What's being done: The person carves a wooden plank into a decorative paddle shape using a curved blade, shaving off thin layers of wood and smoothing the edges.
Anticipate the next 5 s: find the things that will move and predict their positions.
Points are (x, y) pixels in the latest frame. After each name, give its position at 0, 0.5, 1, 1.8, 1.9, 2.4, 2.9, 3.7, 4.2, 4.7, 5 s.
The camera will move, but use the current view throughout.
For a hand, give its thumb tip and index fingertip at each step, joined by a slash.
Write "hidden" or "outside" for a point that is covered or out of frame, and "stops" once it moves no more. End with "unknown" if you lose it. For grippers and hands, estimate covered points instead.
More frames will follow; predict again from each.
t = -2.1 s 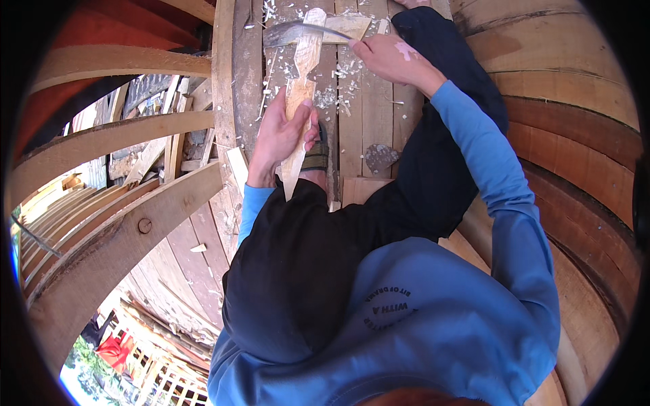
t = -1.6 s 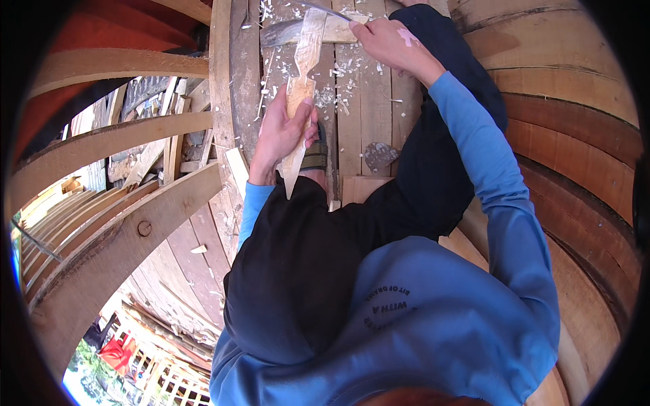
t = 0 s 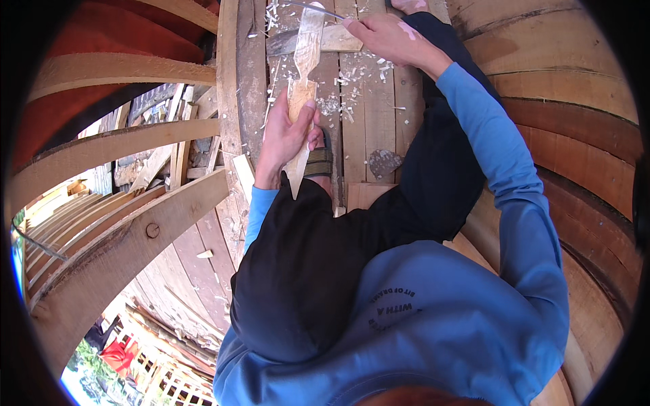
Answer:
carved wooden paddle: (302, 96) (292, 98) (289, 94) (316, 107) (321, 108) (316, 107) (320, 119) (319, 128) (315, 124) (319, 118) (326, 121)
curved carving knife: (331, 13) (318, 72) (354, 63) (384, 70) (386, 65) (386, 18) (353, 72) (345, 108) (332, 113) (337, 106) (339, 110)
left hand: (314, 105)/(312, 98) (307, 102)/(304, 96) (291, 97)/(307, 91) (197, 119)/(254, 91) (192, 123)/(258, 105) (300, 134)/(308, 142) (314, 144)/(319, 135) (316, 147)/(317, 138) (315, 149)/(312, 138) (314, 149)/(318, 141) (324, 135)/(328, 132)
right hand: (337, 43)/(362, 59) (338, 67)/(363, 84) (342, 82)/(338, 81) (393, 98)/(393, 92) (399, 92)/(400, 86) (374, 32)/(380, 18) (367, 76)/(378, 85) (355, 108)/(372, 116) (344, 118)/(361, 126) (346, 114)/(363, 123) (348, 115)/(362, 124)

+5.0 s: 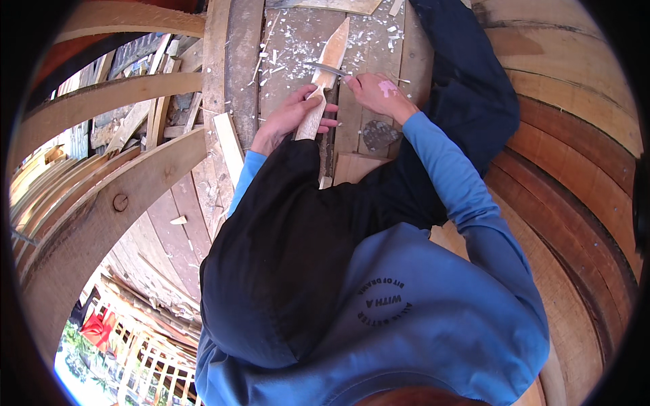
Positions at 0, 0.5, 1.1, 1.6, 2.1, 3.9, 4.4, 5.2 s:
carved wooden paddle: (323, 81) (324, 88) (318, 93) (318, 94) (318, 96) (288, 86) (288, 92) (301, 81)
curved carving knife: (338, 72) (357, 58) (349, 58) (342, 72) (345, 77) (337, 51) (352, 47) (339, 40)
flat wood offcut with gray end: (325, 3) (325, 3) (325, 3) (325, 3) (325, 3) (313, 55) (315, 57) (313, 21)
left hand: (319, 96)/(323, 93) (325, 88)/(333, 95) (321, 91)/(324, 99) (320, 93)/(322, 100) (320, 94)/(322, 103) (290, 87)/(301, 96) (289, 96)/(297, 105) (301, 83)/(306, 94)
right hand: (348, 78)/(362, 90) (362, 66)/(375, 78) (358, 62)/(370, 74) (359, 65)/(372, 77) (358, 74)/(371, 83) (340, 62)/(340, 37) (353, 67)/(358, 29) (356, 54)/(339, 37)

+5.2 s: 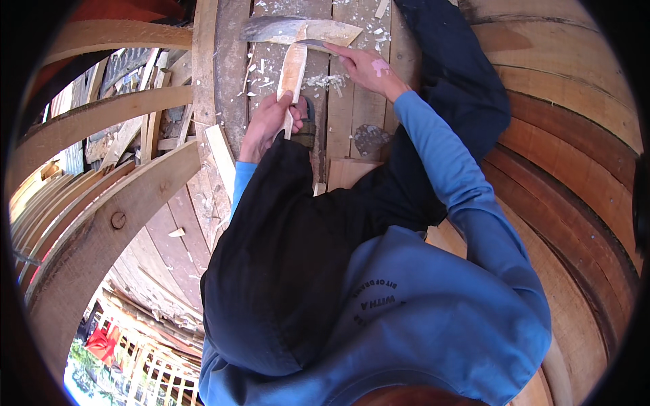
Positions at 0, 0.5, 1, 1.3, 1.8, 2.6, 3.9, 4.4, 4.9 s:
curved carving knife: (326, 46) (328, 39) (322, 31) (320, 31) (318, 38) (323, 39) (325, 33) (336, 23) (324, 39)
right hand: (343, 59)/(326, 43) (345, 51)/(327, 39) (343, 50)/(327, 32) (337, 42)/(321, 28) (340, 54)/(324, 36) (344, 58)/(329, 38) (340, 47)/(332, 34) (349, 45)/(336, 24) (338, 50)/(328, 39)

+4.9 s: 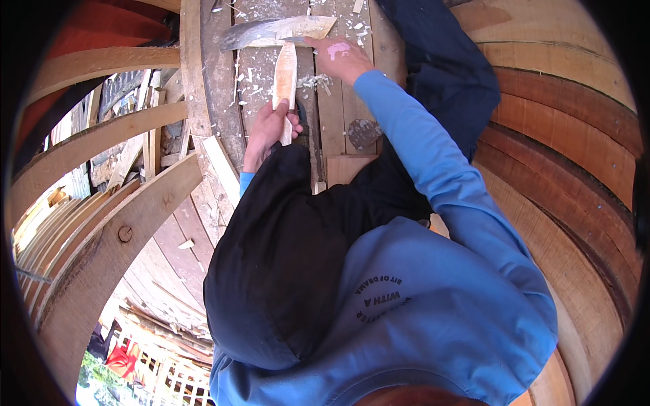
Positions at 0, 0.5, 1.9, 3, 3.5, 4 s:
carved wooden paddle: (284, 94) (284, 92) (275, 80) (274, 77) (278, 92) (289, 92)
curved carving knife: (306, 41) (299, 35) (338, 8) outside (301, 23) (310, 42)
left hand: (285, 99)/(292, 106) (285, 96)/(291, 104) (278, 95)/(285, 88) (269, 96)/(266, 90) (280, 99)/(282, 99) (289, 94)/(296, 99)
right hand: (320, 49)/(309, 39) (306, 44)/(302, 35) (316, 28)/(329, 1) (306, 10)/outside (321, 40)/(306, 25) (331, 58)/(312, 42)

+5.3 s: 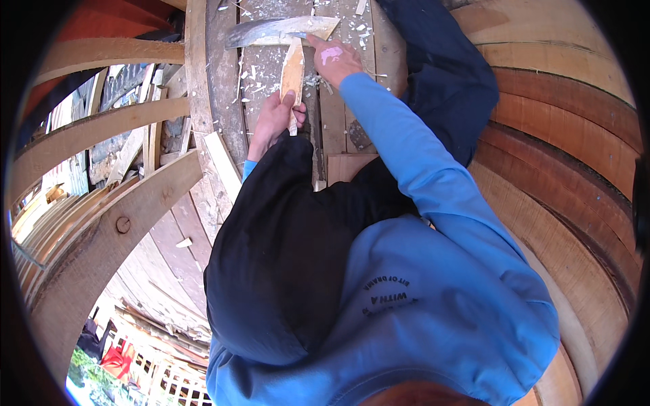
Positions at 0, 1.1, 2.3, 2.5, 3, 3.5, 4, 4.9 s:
curved carving knife: (308, 37) (311, 43) (307, 38) (307, 32) (339, 26) outside outside (316, 21)
left hand: (293, 91)/(299, 96) (293, 94)/(299, 100) (291, 91)/(298, 98) (291, 91)/(297, 98) (288, 87)/(297, 85) (288, 91)/(295, 78) (287, 94)/(291, 85) (286, 93)/(297, 101)
right hand: (319, 46)/(313, 39) (324, 56)/(313, 45) (316, 46)/(312, 40) (314, 41)/(310, 33) (319, 31)/(333, 16) (304, 9)/outside outside (334, 38)/(319, 21)

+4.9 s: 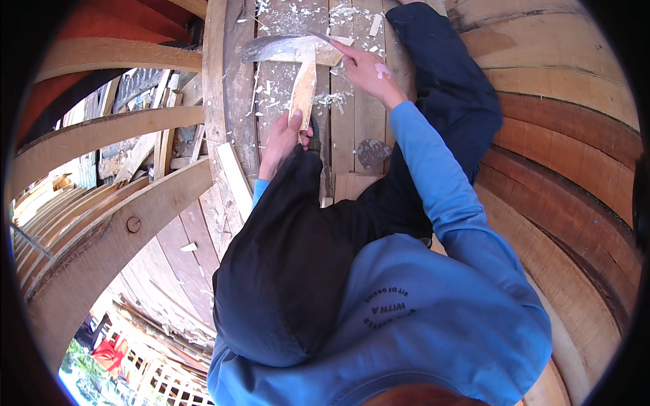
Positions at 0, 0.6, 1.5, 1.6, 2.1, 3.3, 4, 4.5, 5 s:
curved carving knife: (330, 41) (328, 64) (326, 62) (325, 59) (325, 56) (328, 58) (330, 62) (321, 56) (332, 53)
right hand: (346, 58)/(332, 40) (342, 83)/(332, 66) (333, 72)/(331, 64) (332, 69)/(330, 62) (331, 69)/(332, 62) (336, 68)/(336, 62) (336, 69)/(336, 67) (327, 68)/(328, 59) (341, 71)/(332, 55)

